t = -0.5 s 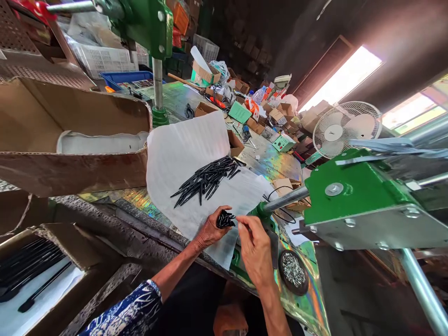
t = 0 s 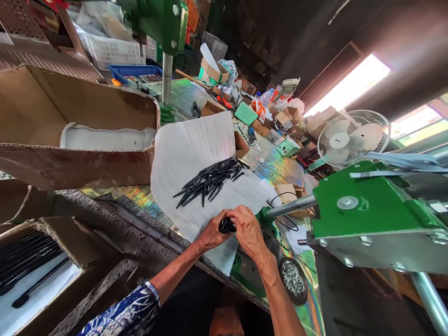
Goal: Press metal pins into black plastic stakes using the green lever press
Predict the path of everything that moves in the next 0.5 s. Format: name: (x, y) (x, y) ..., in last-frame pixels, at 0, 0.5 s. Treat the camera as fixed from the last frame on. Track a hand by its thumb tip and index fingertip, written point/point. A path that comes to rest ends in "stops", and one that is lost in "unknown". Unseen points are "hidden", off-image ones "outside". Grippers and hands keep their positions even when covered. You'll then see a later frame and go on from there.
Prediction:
right hand: (234, 217)/(226, 218) (249, 220)/(239, 211)

